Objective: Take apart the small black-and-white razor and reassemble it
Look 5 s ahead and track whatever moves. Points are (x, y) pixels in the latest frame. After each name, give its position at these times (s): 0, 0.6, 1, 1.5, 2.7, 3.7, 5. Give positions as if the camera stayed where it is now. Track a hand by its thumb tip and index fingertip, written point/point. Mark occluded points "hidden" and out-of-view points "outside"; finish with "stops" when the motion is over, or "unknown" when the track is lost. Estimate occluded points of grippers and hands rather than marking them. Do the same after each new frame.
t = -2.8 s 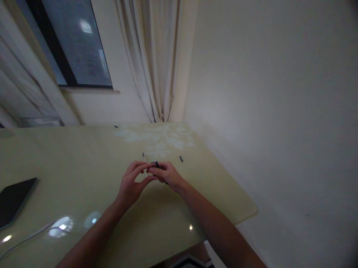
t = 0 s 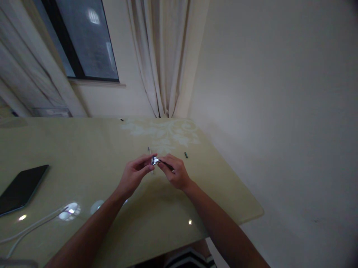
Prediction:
black-and-white razor handle: (164, 164) (164, 165) (166, 164) (166, 163) (169, 158) (195, 150) (196, 158)
small razor blade cartridge: (153, 161) (153, 163) (154, 162) (154, 161) (158, 154) hidden (192, 148)
small razor blade cartridge: (186, 155) (186, 155) (186, 155) (186, 155) (186, 155) (186, 155) (152, 162)
white toothbrush with dark bristles: (151, 153) (151, 153) (151, 153) (151, 153) (151, 153) (160, 158) (179, 167)
left hand: (155, 166)/(156, 155) (156, 167)/(157, 157) (156, 167)/(158, 157) (156, 166)/(156, 157) (154, 161)/(153, 155) (153, 167)/(148, 174) (155, 166)/(149, 158)
right hand: (158, 165)/(154, 162) (157, 166)/(153, 166) (157, 165)/(156, 167) (158, 164)/(156, 165) (163, 158)/(162, 156) (189, 145)/(188, 150) (168, 158)/(164, 155)

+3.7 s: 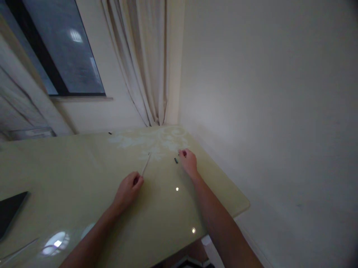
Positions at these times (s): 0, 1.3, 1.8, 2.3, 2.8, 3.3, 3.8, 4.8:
black-and-white razor handle: (184, 154) (185, 162) stops
small razor blade cartridge: (176, 161) (141, 172) (144, 175) (151, 177) (153, 181) (146, 175) (143, 172) (143, 174)
white toothbrush with dark bristles: (145, 167) (163, 173) (160, 174) (164, 170) (163, 174) (164, 169) (159, 172) (160, 168)
left hand: (143, 177)/(139, 185) (144, 176)/(138, 169) (149, 179)/(142, 171) (151, 182)/(149, 178) (153, 183)/(153, 174) (150, 179)/(147, 170) stops
right hand: (178, 151)/(178, 155) (158, 166)/(153, 164) (146, 175)/(148, 179) (152, 172)/(155, 175) (150, 176)/(151, 179) (158, 162)/(153, 169) (154, 168)/(158, 170) (156, 165)/(157, 168)

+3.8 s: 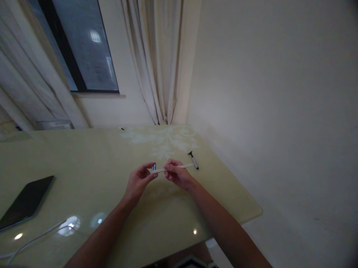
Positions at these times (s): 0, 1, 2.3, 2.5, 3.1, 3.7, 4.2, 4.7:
right hand: (165, 165)/(168, 167) (167, 162)/(167, 166) (169, 158)/(165, 166) stops

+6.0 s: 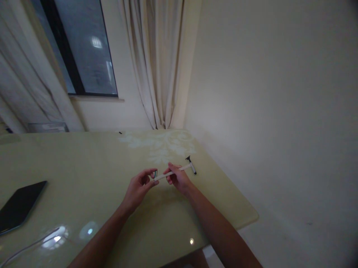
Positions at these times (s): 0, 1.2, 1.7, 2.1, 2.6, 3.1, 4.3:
white toothbrush with dark bristles: (172, 173) (168, 172) (169, 172) (169, 173) (170, 170) (174, 167) (170, 183)
right hand: (169, 161)/(164, 171) (167, 162)/(160, 172) (167, 161)/(160, 171) (167, 163)/(160, 172) (169, 160)/(160, 169) (172, 158)/(165, 165) (159, 178)/(153, 174)

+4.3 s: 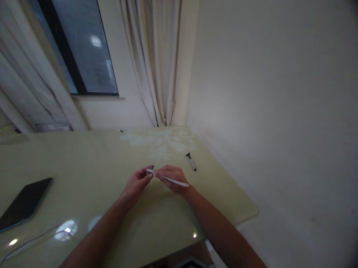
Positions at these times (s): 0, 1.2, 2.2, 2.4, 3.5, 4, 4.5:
small razor blade cartridge: (151, 170) (181, 159) (181, 160) stops
white toothbrush with dark bristles: (169, 179) (205, 155) (203, 156) (202, 158) stops
left hand: (154, 173)/(153, 166) (183, 162)/(180, 158) (182, 163)/(180, 159) (183, 163)/(180, 158) (178, 163)/(172, 172) (177, 166)/(169, 174) (175, 164)/(168, 172)
right hand: (159, 173)/(153, 170) (202, 148)/(200, 146) (199, 155)/(198, 157) (199, 157)/(197, 159) (203, 154)/(202, 157) stops

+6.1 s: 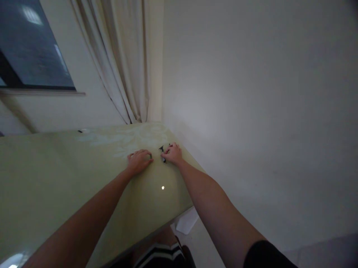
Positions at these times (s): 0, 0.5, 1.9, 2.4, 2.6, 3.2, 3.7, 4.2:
black-and-white razor handle: (163, 156) (164, 154) (113, 170) (113, 170) (112, 169) (113, 169) (112, 169) (127, 167)
small razor blade cartridge: (161, 147) (158, 145) (110, 159) (111, 161) (109, 160) (109, 160) (110, 160) (132, 152)
small razor blade cartridge: (151, 156) (105, 171) (96, 170) stops
white toothbrush with dark bristles: (171, 146) hidden (134, 156) (127, 167) (124, 168) (123, 168) (122, 167) (120, 163)
left hand: (151, 158)/(151, 155) (107, 174)/(108, 169) (100, 171)/(100, 169) (116, 175)/(108, 184) (116, 175)/(107, 185) (117, 176)/(108, 183) (115, 176)/(108, 185) (123, 174)/(120, 180)
right hand: (161, 155)/(165, 155) (162, 152)/(164, 153) (141, 161)/(139, 158) (129, 172)/(127, 169) (124, 175)/(123, 171) (119, 179)/(119, 175) (119, 180)/(118, 174) (125, 159)/(122, 165)

